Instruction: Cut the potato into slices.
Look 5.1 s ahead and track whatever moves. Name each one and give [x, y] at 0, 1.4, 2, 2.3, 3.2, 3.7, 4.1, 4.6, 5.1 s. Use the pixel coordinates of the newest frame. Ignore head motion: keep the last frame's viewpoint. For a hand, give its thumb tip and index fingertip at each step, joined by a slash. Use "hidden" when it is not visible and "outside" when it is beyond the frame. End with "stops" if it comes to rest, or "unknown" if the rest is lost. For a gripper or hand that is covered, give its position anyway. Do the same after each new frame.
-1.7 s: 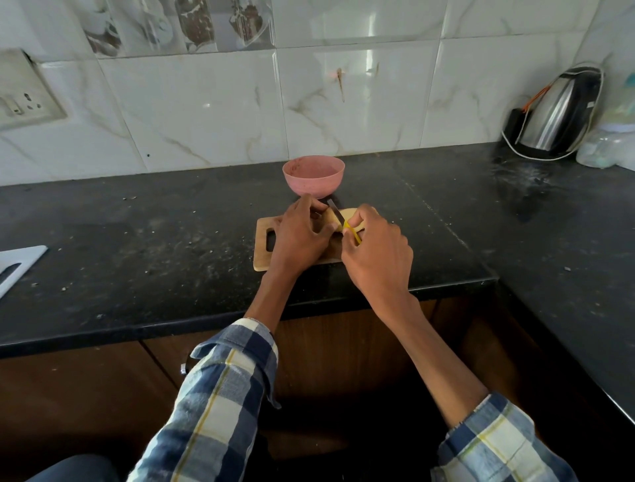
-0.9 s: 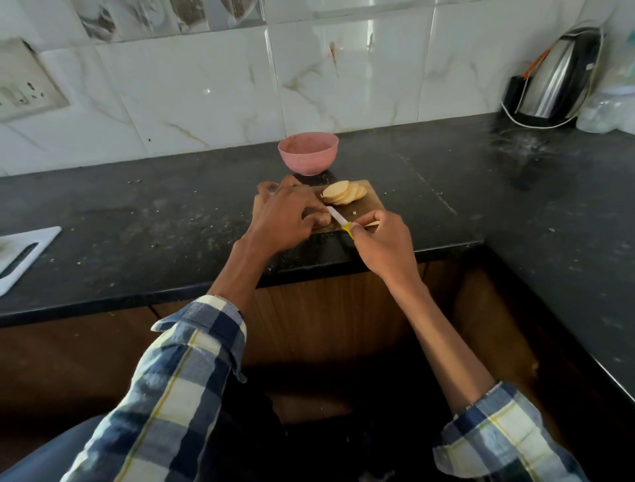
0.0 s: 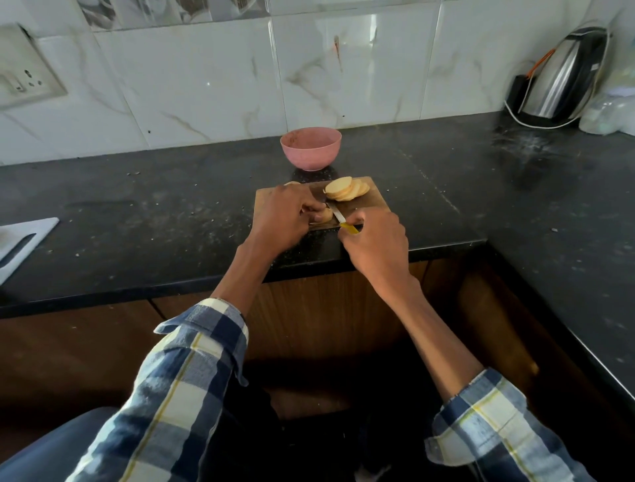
yellow-handled knife: [343, 222] [332, 221] [330, 227] [327, 232] [322, 233] [361, 235] [372, 168] [381, 170] [377, 172]
small potato end piece: [321, 215] [319, 216] [320, 215] [320, 215] [319, 216] [321, 215] [322, 215] [323, 206] [337, 166]
left hand: [314, 215]/[323, 205] [313, 215]/[322, 208] [310, 218]/[320, 209] [311, 219]/[319, 210] [308, 220]/[318, 207] [313, 222]/[321, 206] [322, 224]/[322, 209] [326, 208]/[327, 209] [332, 168]/[331, 164]
right hand: [342, 227]/[346, 217] [329, 228]/[336, 216] [325, 234]/[332, 225] [324, 239]/[330, 229] [318, 240]/[322, 230] [367, 248]/[365, 231] [368, 179]/[379, 167] [377, 182]/[381, 180] [381, 190]/[375, 196]

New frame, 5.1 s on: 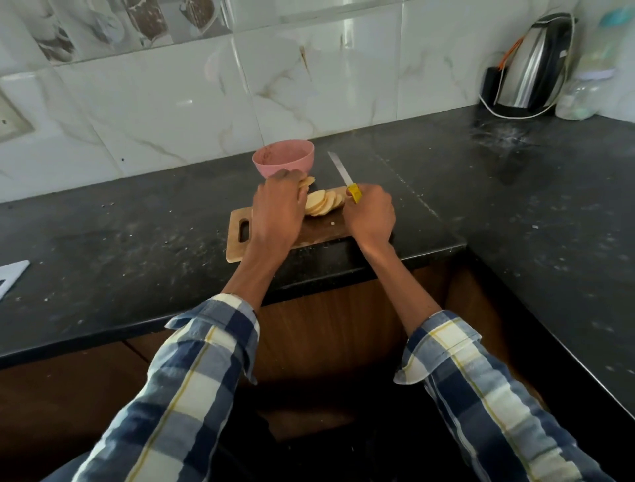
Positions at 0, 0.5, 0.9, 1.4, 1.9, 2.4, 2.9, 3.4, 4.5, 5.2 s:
yellow-handled knife: [349, 183] [345, 184] [345, 183] [348, 178] [333, 186] [332, 184] [342, 177] [344, 178] [344, 168] [343, 168]
small potato end piece: [307, 182] [318, 191] [316, 195] [317, 194] [313, 194] [304, 187] [319, 196] hidden hidden hidden
stack of potato slices: [323, 202] [323, 202] [326, 202] [327, 204] [325, 206] [320, 204] [332, 199] [335, 195] [328, 190] [324, 188]
left hand: [301, 184]/[301, 180] [326, 210]/[316, 196] [318, 206]/[314, 194] [325, 193]/[316, 191] [314, 191]/[311, 198] [302, 183]/[309, 175] [326, 195]/[320, 188] [327, 203]/[325, 174] [327, 205]/[323, 179] [330, 204]/[317, 175]
right hand: [356, 201]/[349, 208] [340, 202]/[344, 209] [340, 203]/[345, 208] [329, 204]/[340, 189] [312, 221]/[330, 202] [315, 216]/[326, 198] [323, 207]/[335, 185] [349, 195]/[348, 207] [344, 178]/[346, 198] [343, 177]/[347, 198]

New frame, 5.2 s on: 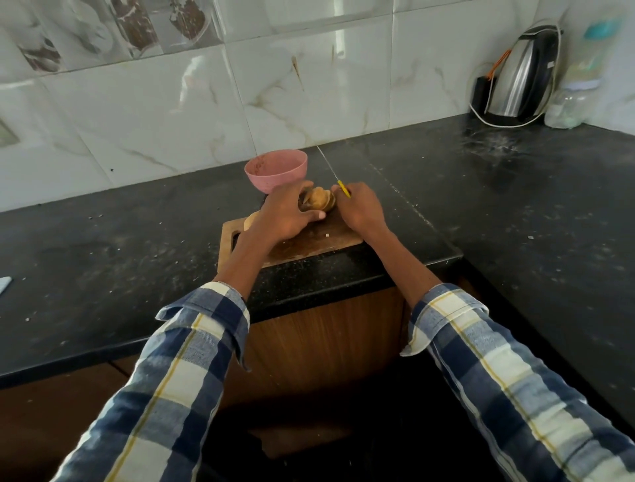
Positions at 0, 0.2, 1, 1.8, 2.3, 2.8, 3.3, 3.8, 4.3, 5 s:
yellow-handled knife: [337, 179] [339, 178] [288, 205] [286, 212] [283, 211] [287, 223] [292, 235] [300, 231] [282, 212] [284, 224]
left hand: [324, 215]/[311, 186] [317, 209]/[312, 194] [275, 231]/[261, 213] [273, 224]/[261, 202] [273, 225]/[265, 207] stops
right hand: [337, 187]/[341, 209] [337, 183]/[345, 206] [290, 207]/[297, 211] [293, 218]/[294, 212] [286, 217]/[288, 212] [289, 228]/[289, 223] [293, 239]/[292, 234] [301, 239]/[301, 233] [285, 220]/[286, 215] [283, 228]/[284, 226]

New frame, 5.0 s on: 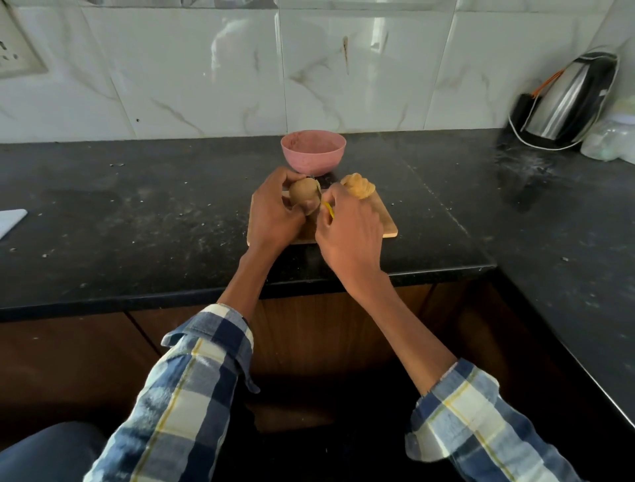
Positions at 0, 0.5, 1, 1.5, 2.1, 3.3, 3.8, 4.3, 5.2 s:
yellow-handled knife: [325, 204] [326, 210] [324, 221] [329, 194] [325, 196] [324, 212] [322, 221] [326, 191] [319, 191]
right hand: [323, 208]/[326, 205] [322, 211]/[325, 206] [323, 224]/[325, 216] [329, 200]/[334, 197] [326, 201]/[327, 196] [319, 214]/[319, 209] [320, 225]/[321, 219] [326, 198]/[329, 194] [315, 197]/[319, 189]

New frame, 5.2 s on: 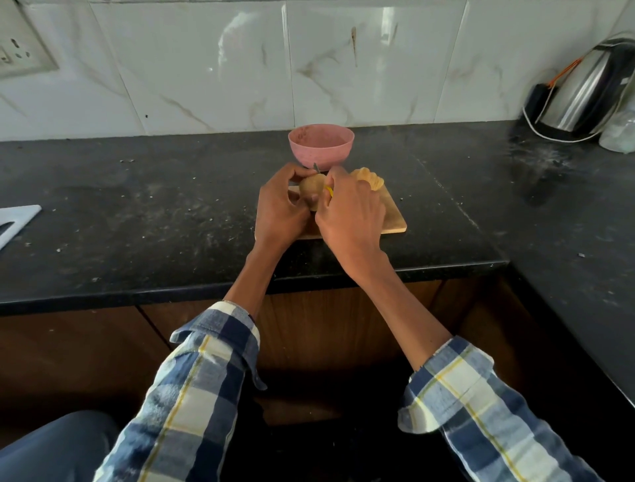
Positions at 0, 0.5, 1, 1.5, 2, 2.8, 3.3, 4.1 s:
yellow-handled knife: [326, 186] [331, 203] [331, 210] [325, 214] [334, 204] [326, 193] [327, 199] [327, 224]
right hand: [323, 191]/[327, 184] [325, 207]/[327, 202] [326, 215]/[328, 203] [326, 216]/[326, 208] [332, 213]/[336, 205] [324, 195]/[328, 188] [322, 202]/[325, 195] [323, 229]/[326, 215]

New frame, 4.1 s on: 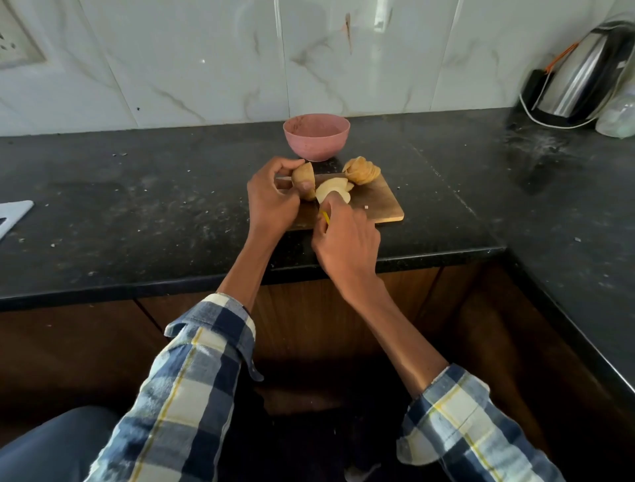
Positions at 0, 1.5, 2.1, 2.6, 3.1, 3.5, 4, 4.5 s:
yellow-handled knife: [324, 214] [318, 173] [322, 193] [323, 202] [326, 209] [323, 173] [314, 172] [318, 182]
right hand: [320, 218]/[323, 205] [316, 176]/[322, 168] [319, 195]/[322, 184] [319, 205]/[321, 197] [324, 212]/[327, 202] [323, 180]/[328, 175] [312, 174]/[319, 167] [315, 184]/[319, 177]

